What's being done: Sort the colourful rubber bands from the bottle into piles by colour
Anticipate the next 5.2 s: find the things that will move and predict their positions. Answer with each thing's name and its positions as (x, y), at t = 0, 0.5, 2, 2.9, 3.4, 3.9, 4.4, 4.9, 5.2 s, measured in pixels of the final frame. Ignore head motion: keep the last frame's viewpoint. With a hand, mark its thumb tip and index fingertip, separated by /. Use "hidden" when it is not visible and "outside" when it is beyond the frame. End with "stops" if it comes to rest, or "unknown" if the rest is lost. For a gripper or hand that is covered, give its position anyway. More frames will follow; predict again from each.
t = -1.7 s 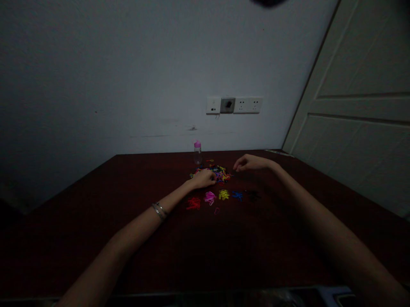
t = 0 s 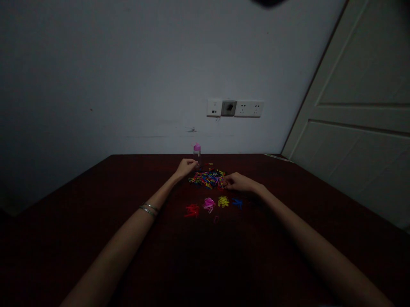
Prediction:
red rubber band: hidden hidden hidden hidden hidden hidden (215, 176) (193, 203) (189, 202)
left hand: (198, 162)/(199, 167) (197, 164)/(197, 169) (194, 170)/(195, 173) (215, 173)/(216, 173) (218, 175)/(218, 176) (214, 172)/(215, 173) (213, 179)/(215, 179) (190, 201)/(192, 200) (195, 185)/(195, 187)
right hand: (229, 188)/(226, 188) (237, 181)/(234, 183) (237, 180)/(230, 178) (229, 175)/(223, 174) (228, 177)/(220, 175) (238, 193)/(230, 193) (237, 188)/(229, 186) (236, 185)/(229, 186) (237, 184)/(231, 184)

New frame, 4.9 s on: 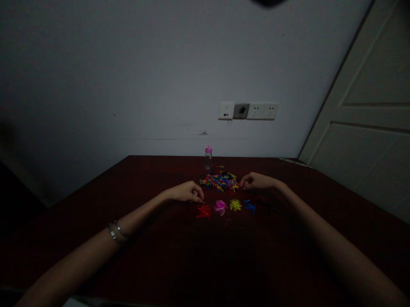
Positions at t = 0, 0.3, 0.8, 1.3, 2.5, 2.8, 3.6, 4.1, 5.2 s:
yellow rubber band: hidden hidden hidden (242, 185) (236, 200) hidden hidden hidden hidden
red rubber band: hidden hidden hidden hidden hidden (213, 181) (208, 186) (200, 195) (201, 201)
pink rubber band: hidden hidden hidden hidden hidden hidden (235, 189) (234, 192) (218, 198)
left hand: (202, 202)/(203, 201) (206, 187)/(206, 188) (216, 173)/(215, 174) (216, 174)/(216, 176) (210, 181)/(212, 182) (210, 181)/(212, 182) (206, 186)/(207, 187) (199, 193)/(199, 194) (198, 165)/(199, 168)
right hand: (248, 189)/(241, 189) (250, 188)/(243, 188) (244, 186)/(242, 185) (244, 185)/(243, 186) (239, 198)/(237, 199) (239, 193)/(236, 195) (240, 191)/(237, 192) (236, 194)/(235, 194) (223, 197)/(219, 198)

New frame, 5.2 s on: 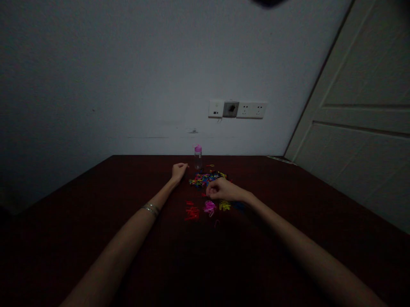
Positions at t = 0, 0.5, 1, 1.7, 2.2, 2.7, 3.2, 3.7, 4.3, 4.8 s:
red rubber band: hidden hidden hidden hidden (213, 182) (198, 190) (185, 197) hidden hidden hidden
left hand: (187, 165)/(189, 168) (193, 167)/(193, 170) (217, 188)/(214, 185) (214, 188)/(216, 190) (212, 182)/(214, 184) (195, 189)/(198, 192) (182, 196)/(184, 199) (198, 174)/(199, 175) (211, 171)/(212, 173) (225, 181)/(226, 177)
right hand: (212, 197)/(208, 199) (209, 193)/(207, 192) (231, 182)/(229, 183) (233, 183)/(230, 184) (235, 182)/(233, 183) (232, 185)/(232, 185) (235, 186)/(233, 187) (232, 188)/(231, 187) (232, 184)/(232, 186) (228, 181)/(228, 182)

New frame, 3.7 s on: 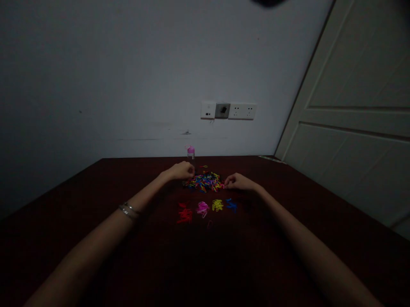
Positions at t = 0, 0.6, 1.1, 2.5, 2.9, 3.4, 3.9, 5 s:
pink rubber band: (224, 187) (225, 184) (221, 182) (221, 193) (221, 193) (221, 192) (216, 190) (205, 206)
yellow rubber band: hidden hidden hidden (211, 180) (218, 201) hidden hidden hidden
left hand: (192, 176)/(193, 176) (205, 172)/(206, 174) (219, 182)/(219, 178) (211, 180)/(212, 181) (217, 201)/(219, 201) (212, 180)/(212, 182) (206, 176)/(205, 179) (201, 173)/(201, 177)
right hand: (226, 188)/(225, 188) (226, 184)/(226, 186) (222, 181)/(222, 183) (226, 182)/(226, 183) (227, 186)/(226, 185) (225, 192)/(223, 191) (220, 191)/(218, 193) (210, 209)/(210, 211)

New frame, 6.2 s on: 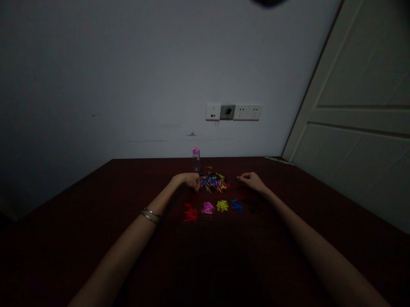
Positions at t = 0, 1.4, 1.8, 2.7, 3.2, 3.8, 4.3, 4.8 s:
blue rubber band: (197, 190) (234, 201) hidden hidden hidden hidden hidden hidden
pink rubber band: hidden hidden hidden hidden (214, 187) (206, 193) hidden hidden
left hand: (196, 191)/(197, 192) (233, 200)/(232, 200) unknown
right hand: (237, 177)/(240, 183) (238, 177)/(240, 183) (233, 183)/(231, 179) (235, 180)/(234, 181) (216, 187)/(215, 188) (207, 192)/(207, 193) (239, 172)/(238, 179) (240, 173)/(239, 181)

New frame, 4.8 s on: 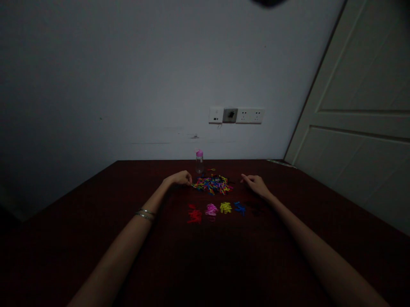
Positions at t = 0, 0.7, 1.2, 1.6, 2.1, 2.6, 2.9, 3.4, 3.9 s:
yellow rubber band: (193, 185) (201, 181) (226, 197) (224, 203) hidden hidden hidden hidden hidden
pink rubber band: hidden hidden hidden hidden (232, 185) (217, 193) (212, 202) hidden hidden
blue rubber band: hidden hidden hidden hidden hidden hidden (208, 188) (212, 193) (222, 191)
left hand: (189, 185)/(191, 185) (199, 178)/(201, 178) (224, 196)/(224, 196) (222, 200)/(224, 201) (206, 168)/(208, 171) (202, 174)/(202, 177) (207, 186)/(208, 188) (207, 193)/(209, 194) (219, 193)/(221, 194)
right hand: (243, 176)/(241, 183) (236, 179)/(235, 182) (233, 182)/(231, 182) (233, 188)/(232, 187) (235, 185)/(234, 186) (220, 192)/(220, 194) (216, 200)/(214, 202) (239, 181)/(238, 183) (242, 181)/(240, 182)

